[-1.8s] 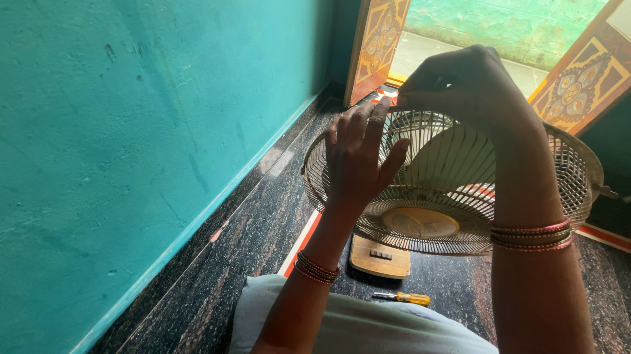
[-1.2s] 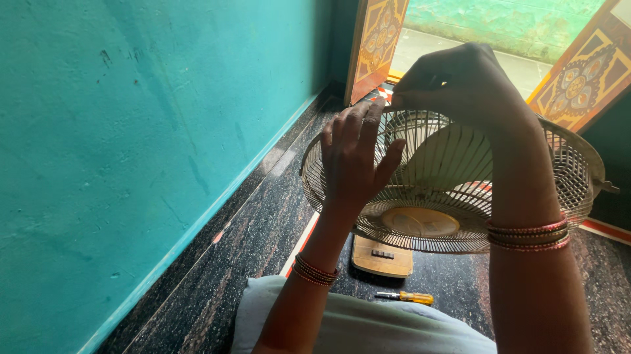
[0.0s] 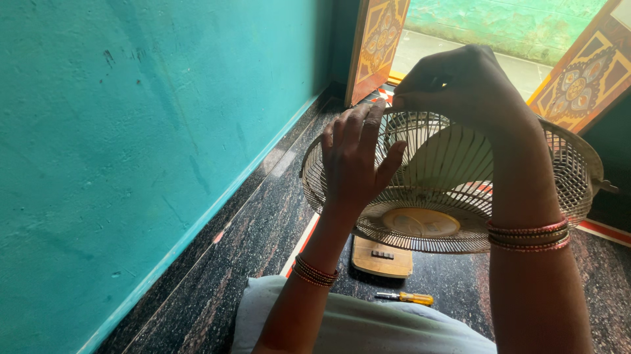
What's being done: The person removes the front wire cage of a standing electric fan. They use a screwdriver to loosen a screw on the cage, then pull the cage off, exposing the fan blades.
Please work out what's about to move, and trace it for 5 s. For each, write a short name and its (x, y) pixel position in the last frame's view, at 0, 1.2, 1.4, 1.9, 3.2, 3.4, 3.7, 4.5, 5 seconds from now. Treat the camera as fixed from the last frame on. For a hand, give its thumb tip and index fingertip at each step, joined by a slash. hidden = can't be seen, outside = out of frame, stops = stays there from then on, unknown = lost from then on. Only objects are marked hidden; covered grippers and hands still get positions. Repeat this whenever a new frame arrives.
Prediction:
left hand: (403, 141)/(379, 104) (403, 141)/(379, 103) (403, 142)/(379, 104) (404, 142)/(380, 102) (438, 120)/(406, 87) (483, 116)/(457, 81) (480, 120)/(448, 95) stops
right hand: (401, 100)/(405, 91) (400, 100)/(404, 90) (402, 100)/(404, 91) (391, 102)/(403, 96) (508, 120)/(514, 115) (505, 123)/(514, 117) (503, 126)/(517, 113) (600, 152)/(578, 146) (590, 169)/(578, 158)

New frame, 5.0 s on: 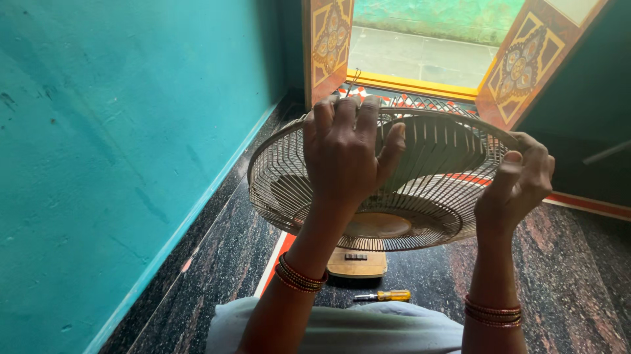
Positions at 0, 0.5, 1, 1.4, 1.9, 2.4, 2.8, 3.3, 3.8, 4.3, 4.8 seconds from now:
round front wire fan cage with yellow center cap: (385, 189) (385, 190) (382, 190) (382, 193) (376, 193) (370, 203) (367, 212) (384, 190) (385, 192) (380, 189) (378, 191)
left hand: (401, 125)/(371, 99) (398, 126)/(371, 99) (392, 125)/(373, 99) (388, 126)/(370, 100) (363, 136)/(344, 101) (321, 155)/(297, 126) (319, 172)/(305, 152) (353, 111)/(339, 101) (363, 110)/(344, 101) (363, 110)/(340, 94) (362, 114)/(337, 100)
right hand: (516, 154)/(508, 143) (515, 155)/(541, 137) (508, 155)/(512, 133) (482, 196)/(519, 167) (444, 246)/(432, 234) (450, 250)/(434, 236) (445, 253)/(425, 232) (464, 258)/(445, 246) (455, 268)/(441, 245) (457, 254)/(462, 244) (523, 158)/(534, 159)

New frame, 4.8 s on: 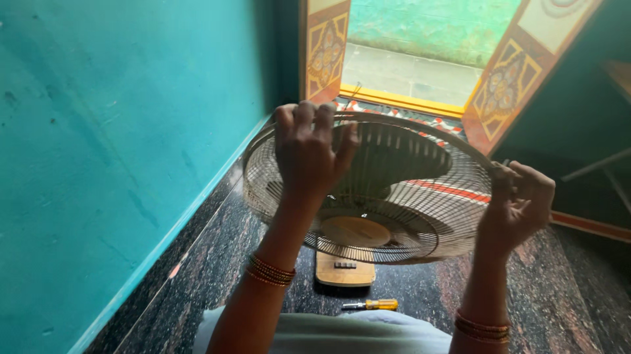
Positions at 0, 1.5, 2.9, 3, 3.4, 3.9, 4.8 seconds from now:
round front wire fan cage with yellow center cap: (367, 195) (371, 189) (406, 223) (408, 226) (384, 217) (371, 198) (377, 193)
left hand: (352, 121)/(329, 108) (354, 127)/(331, 112) (301, 174)/(303, 174) (303, 181)/(303, 185) (299, 173)/(288, 185) (286, 108)/(280, 127) (294, 105)/(290, 118)
right hand: (502, 166)/(511, 167) (514, 150)/(500, 171) (505, 158)/(501, 171) (503, 161)/(499, 172) (520, 167)/(505, 177) (520, 176)/(498, 179) (530, 176)/(507, 181)

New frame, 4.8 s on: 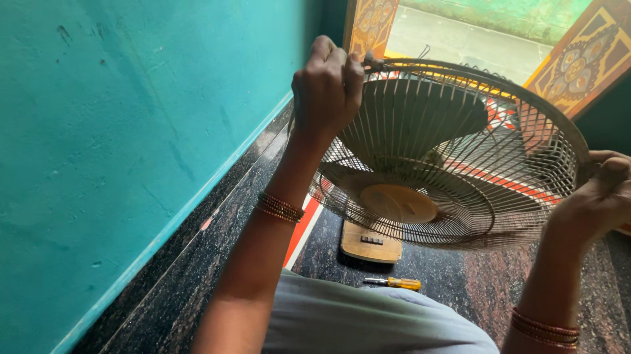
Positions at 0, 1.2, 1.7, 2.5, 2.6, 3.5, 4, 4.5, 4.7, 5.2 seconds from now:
round front wire fan cage with yellow center cap: (426, 167) (429, 173) (427, 165) (425, 174) (423, 175) (386, 249) (376, 294) (372, 294) (378, 305) (378, 305)
left hand: (353, 55)/(345, 71) (350, 76)/(341, 89) (352, 77)/(341, 94) (354, 82)/(343, 96) (354, 85)/(344, 94) (354, 219)/(342, 231) (336, 352)/(328, 353) outside/(383, 350) (385, 255)/(402, 231) (425, 92)/(413, 79)
right hand: (614, 170)/(581, 173) (596, 184)/(593, 170) (509, 196)/(611, 154) (427, 111)/(460, 90) (410, 101)/(431, 93) (446, 228)/(462, 206) (491, 333)/(482, 320) (452, 304)/(461, 297) (496, 209)/(531, 197) (520, 96)/(514, 93)

